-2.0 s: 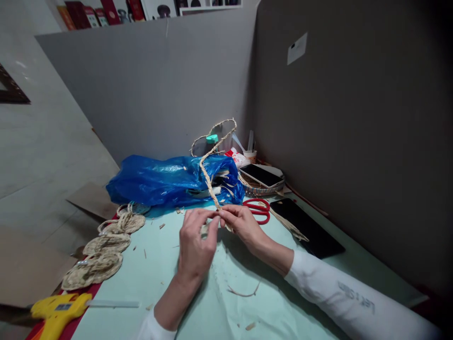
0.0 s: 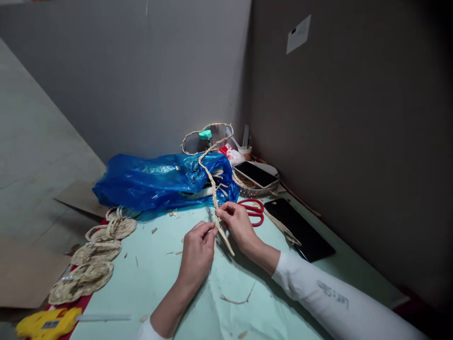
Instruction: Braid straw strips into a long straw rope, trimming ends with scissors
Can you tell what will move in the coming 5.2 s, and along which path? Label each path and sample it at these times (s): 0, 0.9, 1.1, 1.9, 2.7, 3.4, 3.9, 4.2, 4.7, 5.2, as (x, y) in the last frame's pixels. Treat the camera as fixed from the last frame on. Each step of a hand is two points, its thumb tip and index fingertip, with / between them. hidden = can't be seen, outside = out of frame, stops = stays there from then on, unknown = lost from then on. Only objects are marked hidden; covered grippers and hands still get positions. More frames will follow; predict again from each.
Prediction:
braided straw rope: (202, 162) (194, 163) (195, 161) (189, 157) (189, 158) (188, 158) (185, 158) (176, 157) (178, 152) (172, 147)
bunch of straw strips: hidden hidden hidden hidden hidden (223, 175) (227, 186) (223, 188) (209, 171) hidden
left hand: (216, 229)/(223, 228) (204, 222)/(206, 221) (204, 223)/(205, 223) (194, 218)/(195, 221) (196, 219)/(197, 224) (196, 219)/(197, 220) (187, 214)/(187, 216) (185, 200)/(184, 201) (190, 183)/(189, 182) (181, 169)/(171, 164)
right hand: (217, 211)/(220, 216) (207, 224)/(207, 233) (206, 225)/(209, 235) (226, 179)/(220, 182) (220, 177)/(219, 175) (233, 173)/(232, 177) (247, 189)/(238, 184) (249, 183)/(243, 183) (212, 171)/(203, 168) (206, 152)/(199, 152)

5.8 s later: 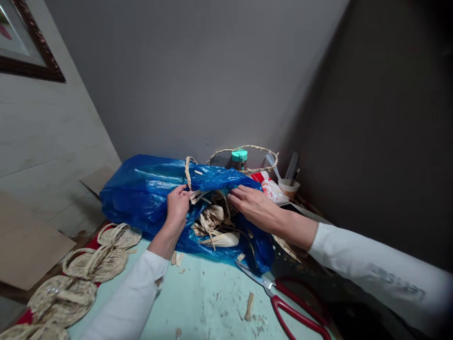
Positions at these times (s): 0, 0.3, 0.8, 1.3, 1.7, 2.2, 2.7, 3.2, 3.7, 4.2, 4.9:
braided straw rope: (188, 161) (189, 159) (207, 168) (204, 168) stops
long straw strip: hidden hidden hidden hidden hidden hidden hidden hidden hidden (227, 194) (275, 208)
left hand: (196, 191)/(195, 187) (196, 183)/(191, 174) (203, 205)/(209, 201) (203, 206)/(206, 203) (202, 207)/(207, 202) (199, 206)/(207, 197) (196, 204)/(203, 191) (198, 201)/(199, 185) (198, 202)/(197, 183) (197, 205)/(201, 191) (200, 202)/(200, 201)
right hand: (236, 201)/(232, 207) (234, 185)/(220, 185) (232, 192)/(228, 192) (229, 206)/(230, 206) (225, 217)/(224, 214) (227, 191)/(228, 195) (228, 229)/(230, 233) (234, 188)/(227, 189) (223, 200)/(222, 200) (245, 193)/(244, 201) (333, 248)/(318, 249)

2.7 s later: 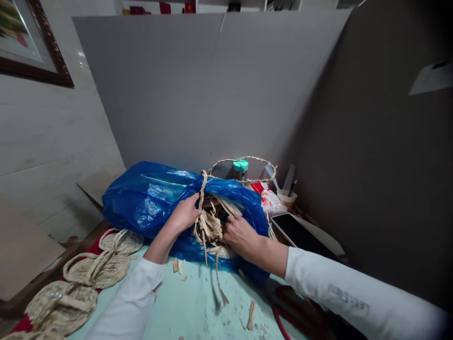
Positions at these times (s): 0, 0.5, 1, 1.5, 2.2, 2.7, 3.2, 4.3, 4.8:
braided straw rope: (205, 176) (209, 175) (207, 175) (203, 177) (209, 176) (202, 202) (210, 213) (216, 221) (219, 224)
long straw strip: hidden hidden hidden (230, 203) (276, 217) (221, 307) (220, 321) outside (236, 339)
left hand: (198, 211)/(205, 199) (200, 208)/(201, 193) (200, 209)/(199, 191) (199, 212)/(202, 198) (206, 210)/(205, 208) (228, 327)/(221, 302) outside/(226, 333) outside outside
right hand: (229, 237)/(230, 241) (236, 196)/(228, 198) (224, 208)/(223, 208) (247, 202)/(245, 210) (328, 254)/(316, 257) outside outside outside outside

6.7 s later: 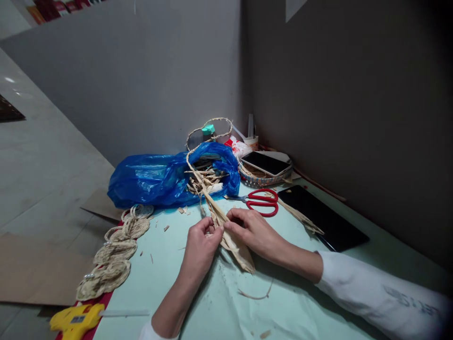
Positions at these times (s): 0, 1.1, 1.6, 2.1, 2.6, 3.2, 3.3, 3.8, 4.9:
long straw strip: (226, 227) (226, 197) (220, 233) (225, 236) (230, 240) (225, 246) stops
split straw piece: hidden hidden (298, 128) (247, 213) (221, 212) (239, 243) (238, 243) (240, 246) (240, 249)
left hand: (225, 226)/(219, 233) (223, 221)/(218, 223) (219, 220)/(214, 225) (224, 220)/(224, 219) (224, 220)/(225, 219) (224, 221)/(226, 216) (225, 222)/(226, 217) (226, 224)/(228, 220) (229, 224)/(228, 224)
right hand: (228, 224)/(231, 229) (235, 193)/(240, 206) (305, 139)/(307, 144) (233, 202)/(236, 211) (229, 223)/(226, 217) (228, 224)/(230, 227) (227, 226)/(230, 228) (228, 227)/(232, 230) (286, 158)/(288, 153)

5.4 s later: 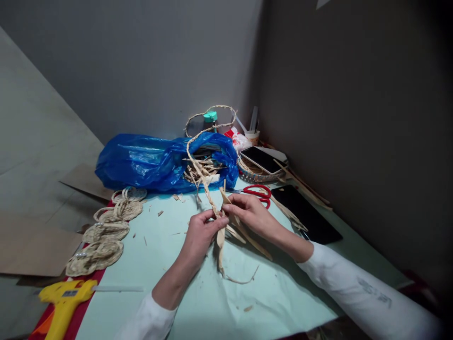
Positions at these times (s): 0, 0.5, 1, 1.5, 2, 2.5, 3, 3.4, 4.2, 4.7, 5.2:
braided straw rope: (188, 146) (190, 148) (190, 148) (187, 147) (188, 150) (186, 153) (185, 154) (186, 156) (184, 156) stops
long straw strip: (221, 238) (225, 239) (252, 214) (246, 229) (247, 236) (243, 241) (250, 248) (261, 251) (269, 284) (236, 272) (228, 282)
split straw piece: (248, 234) (252, 226) (263, 209) (258, 223) (251, 224) (278, 158) (305, 193) stops
left hand: (231, 219)/(229, 216) (234, 220)/(231, 221) (228, 216)/(233, 213) (215, 208)/(216, 208) (216, 209)/(216, 211) (218, 212)/(215, 214) (219, 214)/(221, 213) (218, 219)/(225, 211) (218, 218)/(219, 208) (219, 220)/(219, 211) (217, 224)/(221, 223)
right hand: (223, 207)/(227, 215) (226, 201)/(229, 207) (242, 186)/(244, 192) (231, 203)/(229, 207) (224, 220)/(231, 227) (272, 171)/(275, 172) (216, 227)/(222, 238) (226, 213)/(228, 233) (225, 229)/(228, 238) (227, 219)/(222, 217) (221, 225)/(230, 237)

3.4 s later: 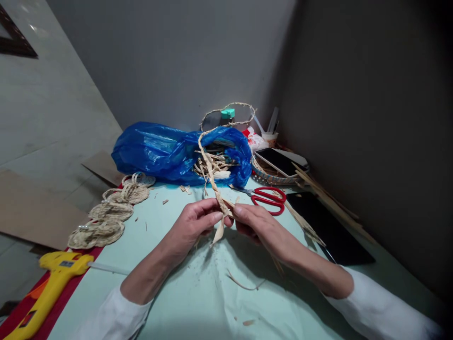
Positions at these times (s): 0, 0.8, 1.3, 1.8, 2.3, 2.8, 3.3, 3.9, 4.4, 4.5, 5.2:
braided straw rope: (200, 140) (198, 140) (198, 141) (197, 143) (200, 140) (197, 144) (199, 145) (198, 141) (233, 141) (231, 142) (221, 139)
long straw strip: (273, 255) (279, 297) (240, 275) (228, 284) (229, 302) (224, 290) (239, 316) (226, 294) (218, 271) (217, 267) (275, 276)
left hand: (226, 212)/(234, 206) (226, 210)/(228, 200) (227, 213)/(227, 204) (223, 218)/(227, 218) (216, 224)/(223, 226) (225, 219)/(223, 223) (224, 226)/(220, 230) (223, 216)/(221, 219) (230, 203)/(228, 201) (230, 202)/(225, 199) (216, 206)/(218, 207)
right hand: (236, 206)/(235, 230) (231, 225)/(233, 237) (235, 212)/(230, 211) (228, 220)/(236, 235) (227, 242)/(229, 249) (230, 227)/(240, 239) (232, 254)/(223, 259) (219, 221)/(220, 218) (233, 181)/(237, 194) (231, 184)/(235, 195) (220, 210)/(221, 225)

